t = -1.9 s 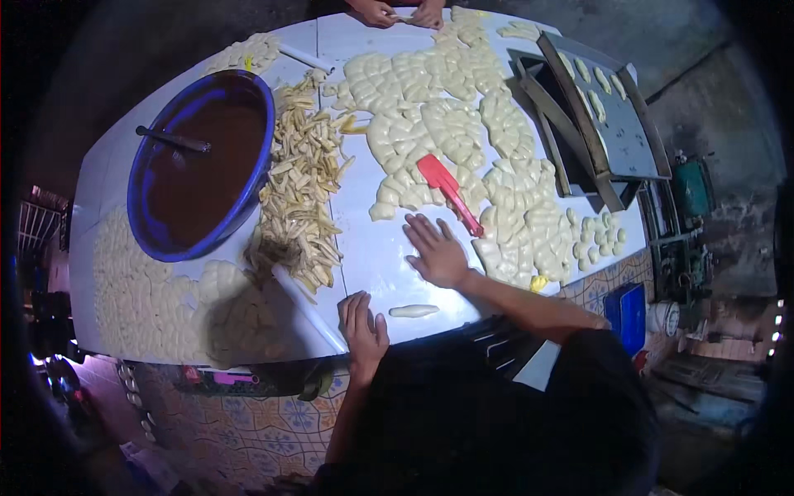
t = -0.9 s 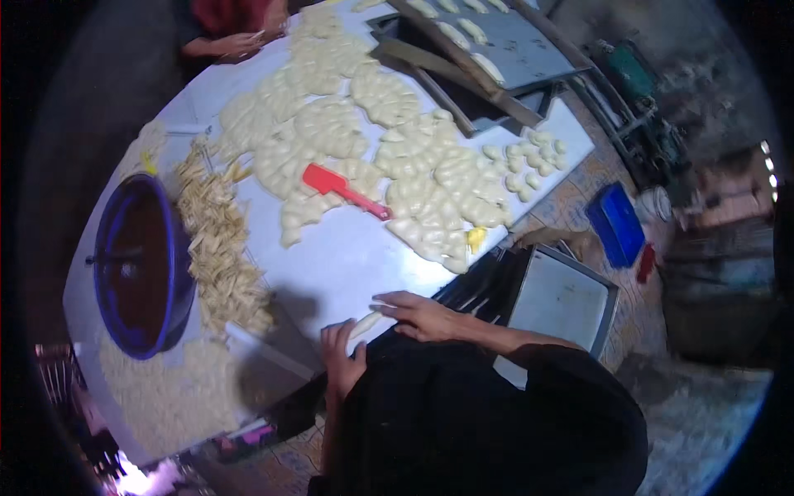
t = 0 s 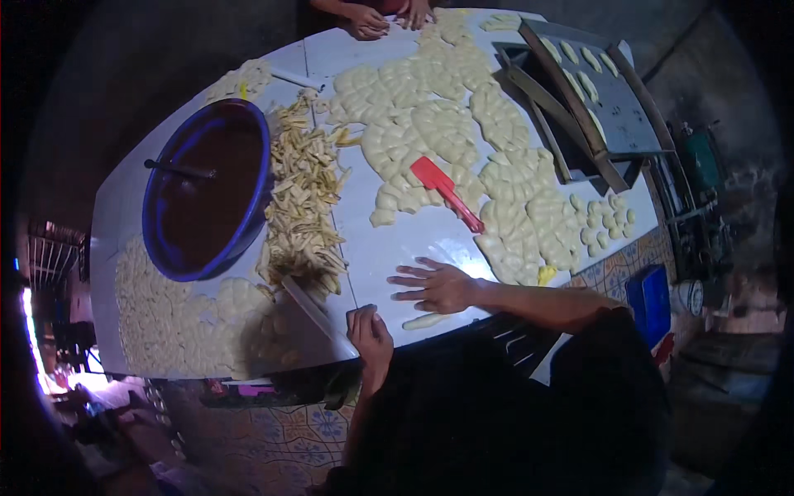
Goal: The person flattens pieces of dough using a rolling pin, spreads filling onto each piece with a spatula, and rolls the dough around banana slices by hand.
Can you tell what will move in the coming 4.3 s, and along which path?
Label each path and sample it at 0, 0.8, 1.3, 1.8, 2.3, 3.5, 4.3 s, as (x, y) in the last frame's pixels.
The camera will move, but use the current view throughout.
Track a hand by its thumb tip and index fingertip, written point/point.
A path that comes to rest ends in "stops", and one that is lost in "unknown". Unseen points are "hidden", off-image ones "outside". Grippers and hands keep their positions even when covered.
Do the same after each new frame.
white rolling pin: (315, 315) (315, 315) (315, 315) (315, 315) (315, 315) (418, 298) (395, 238)
dough piece: hidden (590, 240) (517, 253) (414, 269) (416, 271) (409, 273) (409, 273)
left hand: (374, 311)/(375, 305) (381, 271)/(385, 269) (445, 267)/(445, 255) (404, 269)/(389, 250) (450, 314)/(420, 265) (396, 306)/(394, 290) (420, 237)/(418, 202)
right hand: (419, 306)/(394, 295) (587, 241)/(588, 233) (458, 281)/(448, 262) (429, 272)/(426, 248) (432, 292)/(423, 266) (449, 294)/(441, 278) (448, 190)/(449, 167)

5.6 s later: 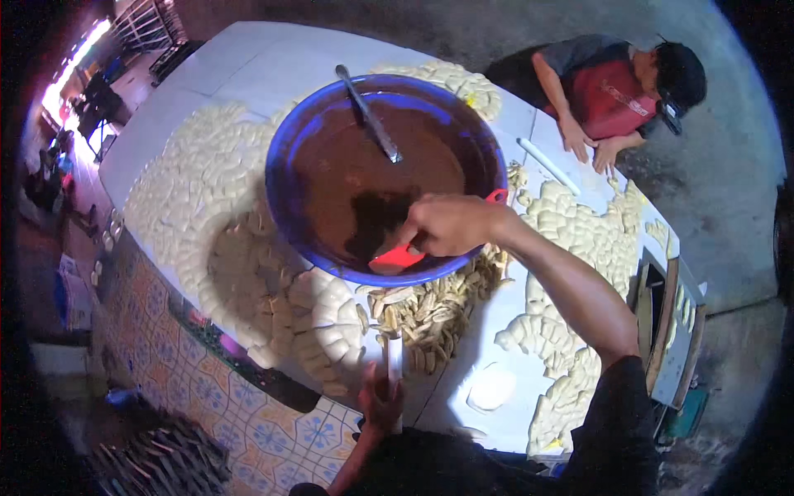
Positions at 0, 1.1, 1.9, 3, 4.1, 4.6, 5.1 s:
red spatula: (419, 246) (501, 408) (522, 337) stops
white rolling pin: (395, 372) (372, 366) (393, 365) stops
dough piece: (491, 387) (491, 387) (491, 387) (486, 386) (494, 362) (489, 377) (466, 419)
banana slice: hidden hidden (478, 349) (481, 389) hidden hidden hidden
left hand: (401, 377)/(373, 361) (371, 358)/(359, 340) (408, 371)/(404, 357) (469, 393)/(478, 388) (493, 332)/(485, 302) (474, 373)/(493, 346) (438, 426)/(458, 401)
right hand: (423, 237)/(403, 236) (504, 417)/(510, 406) (476, 355)/(477, 340) (489, 398)/(488, 393) (506, 349)/(532, 334) (496, 383)/(496, 368) (478, 440)/(481, 417)

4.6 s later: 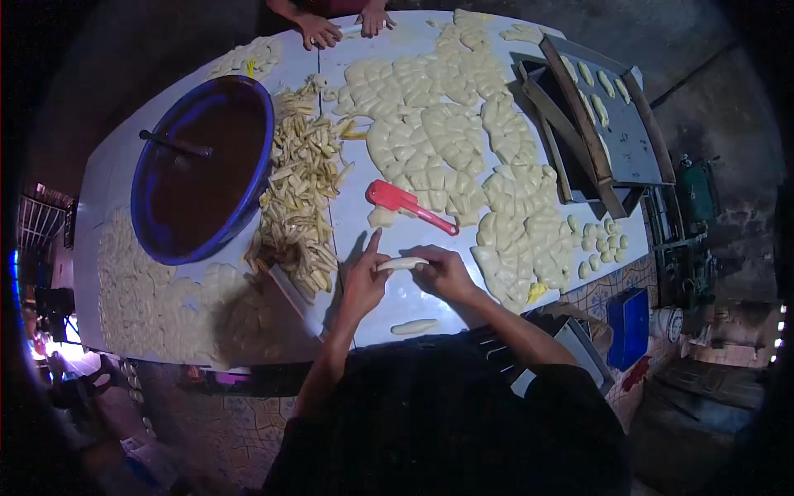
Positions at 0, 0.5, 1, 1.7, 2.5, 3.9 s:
rolled dough piece: (414, 327) (414, 327) (479, 285) (610, 162) (620, 158) (620, 158)
dough piece: (401, 263) (412, 318) (485, 278) (613, 163) (624, 157) (624, 157)
dough piece: hidden hidden hidden hidden (463, 301) (397, 294)
left hand: (388, 268)/(383, 232) (395, 338)/(392, 304) (385, 278)/(374, 259) (393, 262)/(380, 250) (435, 289)/(439, 273) (400, 309)/(387, 274)
right hand: (420, 265)/(408, 251) (447, 332)/(430, 307) (493, 256)/(466, 261) (617, 157)/(612, 143) (469, 312)/(461, 280) (415, 316)/(402, 287)

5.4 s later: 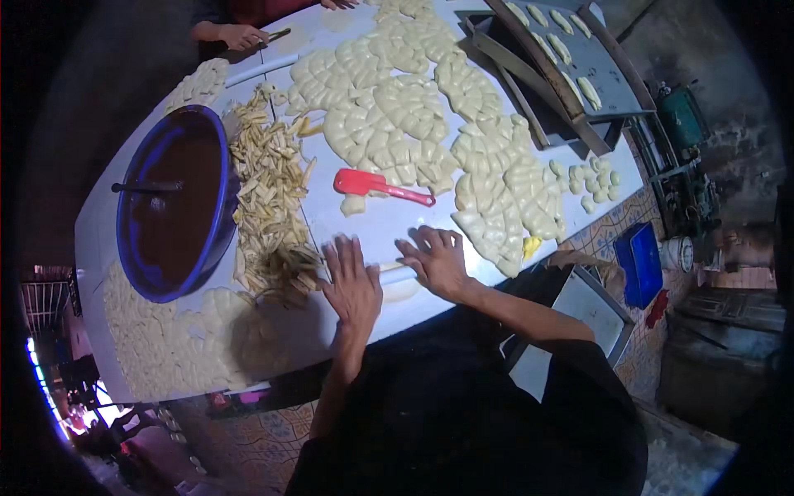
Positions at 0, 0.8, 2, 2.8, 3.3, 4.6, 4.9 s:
red spatula: (380, 187) (366, 183) (203, 229) (417, 276) (389, 181) stops
white rolling pin: (387, 278) (349, 275) (295, 313) (299, 303) (297, 303) (297, 315) (297, 315)
dough piece: (397, 283) (397, 283) (397, 283) (397, 283) (397, 283) (390, 269) (388, 267)
left hand: (373, 265)/(352, 237) (360, 278)/(352, 240) (322, 311)/(294, 313) (314, 308)/(281, 303) (317, 310)/(277, 299) (393, 296)/(392, 286) (378, 269)/(378, 267)
right hand: (408, 258)/(403, 240) (374, 189)/(374, 172) (199, 221)/(202, 222) (431, 290)/(411, 268) (398, 179)/(391, 170) (413, 289)/(410, 282) (409, 259)/(403, 253)

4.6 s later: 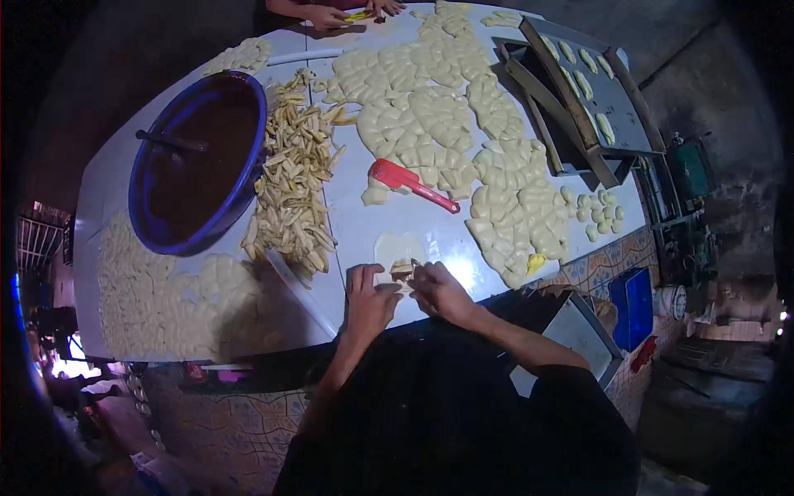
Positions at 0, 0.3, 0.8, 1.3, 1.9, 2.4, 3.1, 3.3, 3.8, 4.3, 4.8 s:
dough piece: (398, 263) (397, 260) (397, 252) (389, 236) (396, 228) (415, 301) stops
dough piece: hidden hidden hidden hidden hidden hidden hidden hidden hidden (553, 193) (486, 213)
left hand: (396, 291)/(397, 281) (385, 263)/(385, 260) (389, 264)/(385, 251) (365, 204)/(336, 186) (387, 246)/(383, 215) (400, 316)/(402, 290) (368, 299)/(368, 288) (365, 294)/(366, 286) (368, 295)/(369, 289) (336, 280)/(338, 281) (406, 265)/(407, 250)
right hand: (416, 288)/(414, 281) (417, 257)/(412, 251) (416, 257)/(414, 245) (405, 206)/(420, 180) (412, 242)/(410, 217) (445, 304)/(428, 281) (433, 287)/(429, 263) (387, 289)/(368, 264) (401, 247)/(391, 219) (555, 196)/(553, 181) (488, 223)/(480, 197)

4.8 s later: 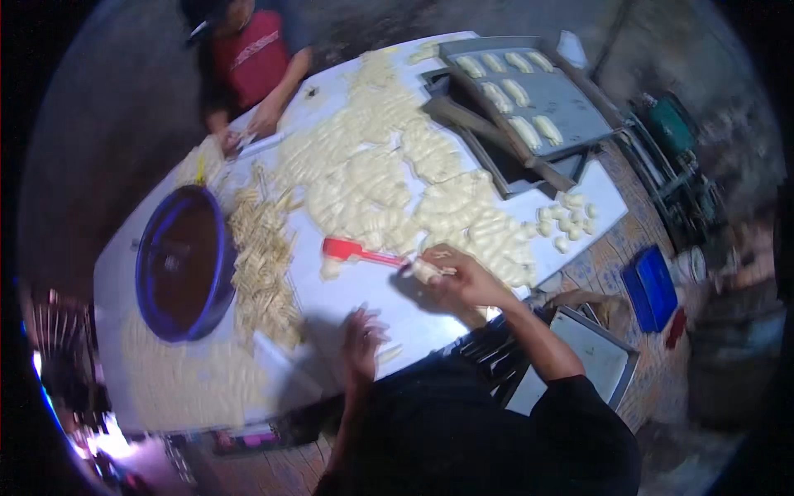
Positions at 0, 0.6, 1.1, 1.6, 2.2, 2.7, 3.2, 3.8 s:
red spatula: (360, 253) (360, 253) (360, 253) (360, 253) (360, 253) (355, 251) (222, 266) (216, 288)
white rolling pin: (288, 363) (288, 363) (282, 363) (350, 327) (350, 302) (341, 304) (280, 358) (280, 356)
dough piece: (426, 269) (356, 337) (361, 324) stops
left hand: (369, 329)/(368, 315) (362, 338)/(339, 315) (318, 370)/(285, 361) (343, 337)/(343, 319) (327, 277)/(305, 260) (355, 302)/(357, 272) (300, 366)/(274, 356) (299, 374)/(288, 371)
right hand: (434, 276)/(418, 254) (375, 340)/(357, 323) (385, 333)/(374, 316) (383, 317)/(371, 302) (358, 280)/(348, 266) (361, 254)/(357, 242) (228, 262)/(220, 261) (212, 286)/(215, 285)

